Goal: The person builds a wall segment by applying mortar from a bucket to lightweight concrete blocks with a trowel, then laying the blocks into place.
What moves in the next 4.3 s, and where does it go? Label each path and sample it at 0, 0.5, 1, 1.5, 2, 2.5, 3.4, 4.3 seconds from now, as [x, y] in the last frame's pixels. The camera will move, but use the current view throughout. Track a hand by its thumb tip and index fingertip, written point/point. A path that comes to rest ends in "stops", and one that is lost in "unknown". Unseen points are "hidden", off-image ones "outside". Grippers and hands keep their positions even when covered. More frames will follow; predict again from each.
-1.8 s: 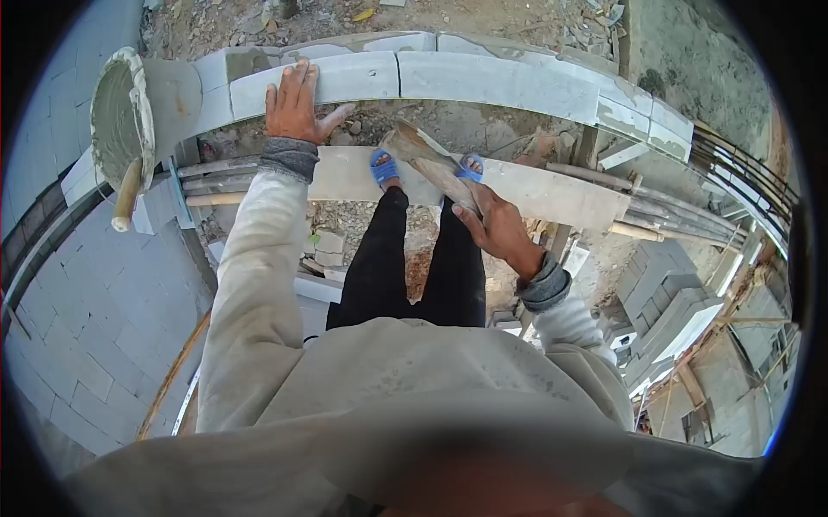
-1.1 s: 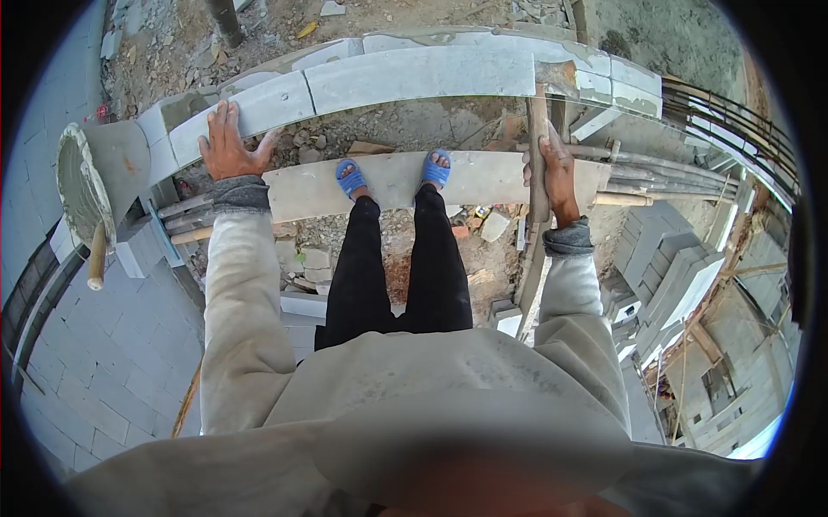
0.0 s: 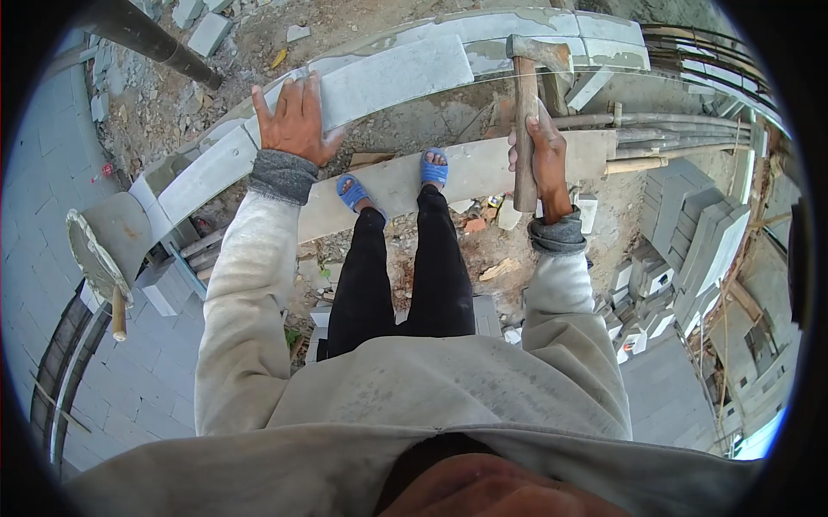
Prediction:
hatchet with wooden handle: [527, 103] [524, 101] [497, 109] [492, 111] [394, 142] [391, 121] [248, 184] [527, 129]
left hand: [338, 126]/[315, 73] [336, 128]/[313, 70] [335, 128]/[316, 72] [337, 129]/[317, 75] [336, 130]/[314, 75] [339, 131]/[312, 77] [207, 185]/[198, 177] [338, 125]/[336, 64]
right hand: [529, 119]/[527, 103] [526, 117]/[524, 99] [502, 123]/[503, 107] [496, 130]/[497, 112] [428, 196]/[431, 153] [416, 179]/[412, 136] [293, 219]/[267, 189] [524, 146]/[529, 124]

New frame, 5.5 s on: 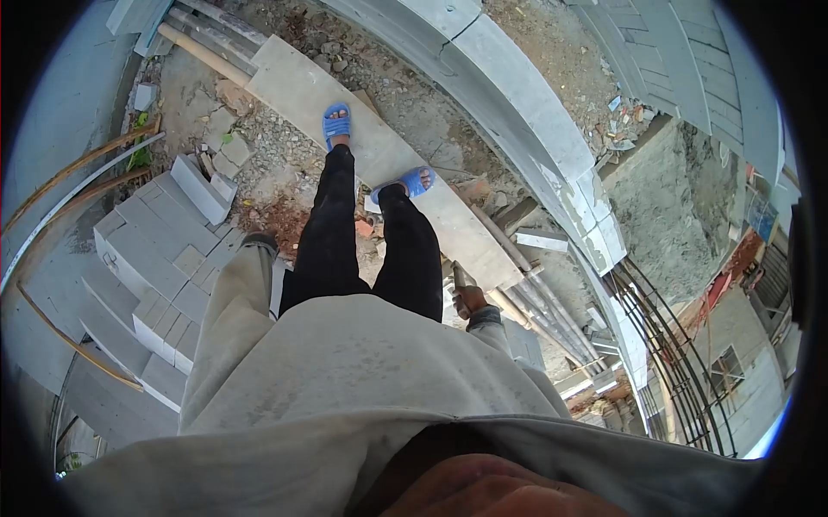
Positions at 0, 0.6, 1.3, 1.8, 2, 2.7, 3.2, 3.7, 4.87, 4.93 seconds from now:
hatchet with wooden handle: [462, 278] [278, 134] [190, 88] [142, 67] [131, 30] outside outside outside [459, 29] [459, 29]
left hand: [275, 228]/[259, 220] [288, 122]/[292, 131] [191, 178]/[193, 183] [156, 89]/[153, 88] [145, 53]/[146, 53] [260, 161]/[258, 138] [228, 297]/[222, 287] [186, 234]/[185, 229] [357, 102]/[369, 97] [360, 113]/[372, 107]
right hand: [453, 290]/[451, 292] [295, 161]/[314, 148] unknown

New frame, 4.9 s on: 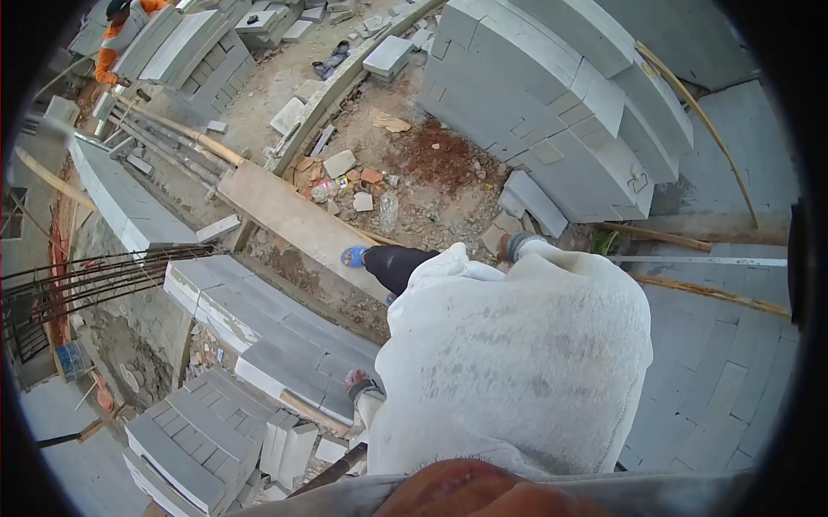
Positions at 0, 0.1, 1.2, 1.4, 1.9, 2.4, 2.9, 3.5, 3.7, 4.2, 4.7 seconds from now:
long white concrete block: hidden hidden hidden hidden [579, 29] [574, 31] [554, 55] [479, 227] [470, 254] [399, 233] [349, 235]

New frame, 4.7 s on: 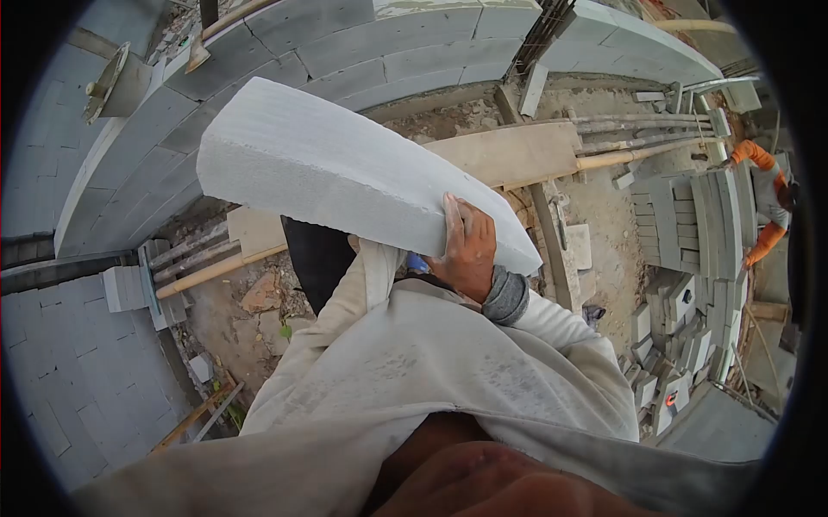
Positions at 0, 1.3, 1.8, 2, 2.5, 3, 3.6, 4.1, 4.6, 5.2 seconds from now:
hatchet with wooden handle: hidden [221, 24] [221, 24] [221, 24] [221, 24] [221, 24] [221, 24] [217, 25] [295, 36] outside
long white concrete block: [362, 174] outside outside outside [251, 18] [252, 26] [253, 26] [269, 21] stops
left hand: [358, 167]/[396, 150] outside [294, 399]/[316, 421] [303, 353]/[331, 372] [302, 308]/[330, 329] [321, 305]/[345, 325] [325, 299]/[343, 320] [281, 289]/[291, 309] [183, 51]/[176, 60] [206, 35]/[200, 32]

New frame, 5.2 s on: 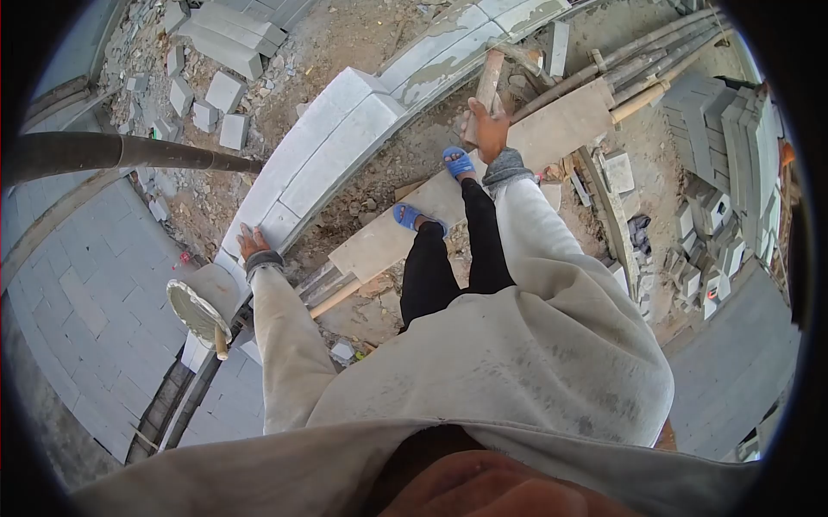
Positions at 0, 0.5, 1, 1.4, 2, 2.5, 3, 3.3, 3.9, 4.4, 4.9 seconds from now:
hatchet with wooden handle: [492, 84] [431, 85] [412, 89] [466, 128] [281, 223] [263, 230] [396, 224] [487, 151] [478, 109] [357, 131] [413, 210]
left hand: [257, 227]/[241, 222] [254, 230]/[240, 226] [253, 232]/[242, 227] [254, 232]/[241, 229] [255, 249]/[238, 242] [253, 250]/[238, 242] [260, 238]/[240, 235] [300, 197]/[274, 184] [301, 192]/[280, 181] [304, 197]/[278, 184] [302, 201]/[277, 187]
right hand: [470, 105]/[474, 101] [432, 121]/[432, 110] [420, 127]/[420, 107] [469, 169]/[469, 161] [310, 252]/[313, 233] [288, 255]/[290, 234] [427, 257]/[430, 235] [490, 182]/[490, 169] [484, 137]/[481, 128] [399, 182]/[390, 148] [436, 243]/[438, 212]

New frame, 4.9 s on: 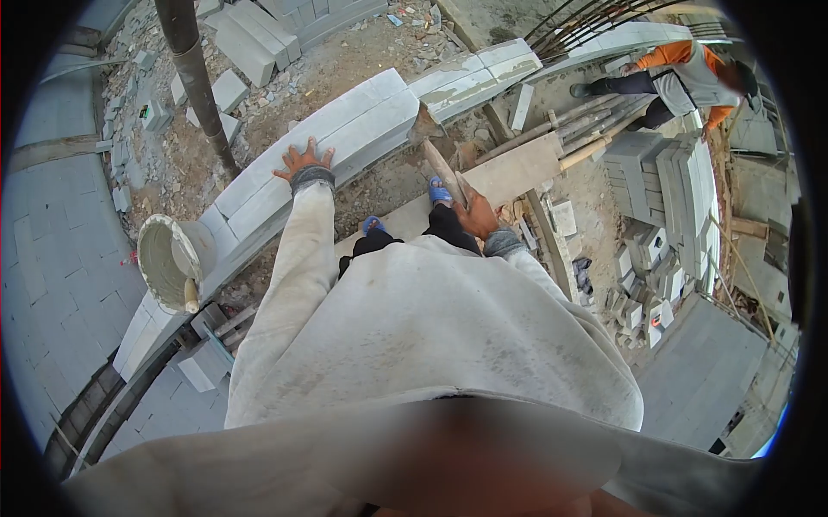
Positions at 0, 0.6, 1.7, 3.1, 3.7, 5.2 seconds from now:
hatchet with wooden handle: [440, 162] [398, 163] [372, 122] [324, 138] stops
mortar bucket: [175, 261] [175, 261] [175, 261] [175, 261] [176, 262] [523, 123]
trowel with wooden handle: [190, 290] [190, 290] [190, 290] [190, 290] [190, 290] [548, 130]
left hand: [333, 154]/[310, 139] [334, 153]/[311, 140] [332, 153]/[310, 138] [280, 306]/[275, 317] [176, 315]/[184, 298] [509, 158]/[504, 139]
right hand: [452, 195]/[458, 167] [400, 157]/[395, 158] [395, 168]/[392, 135] [351, 152]/[349, 129] [303, 207]/[301, 190] [574, 151]/[572, 143]

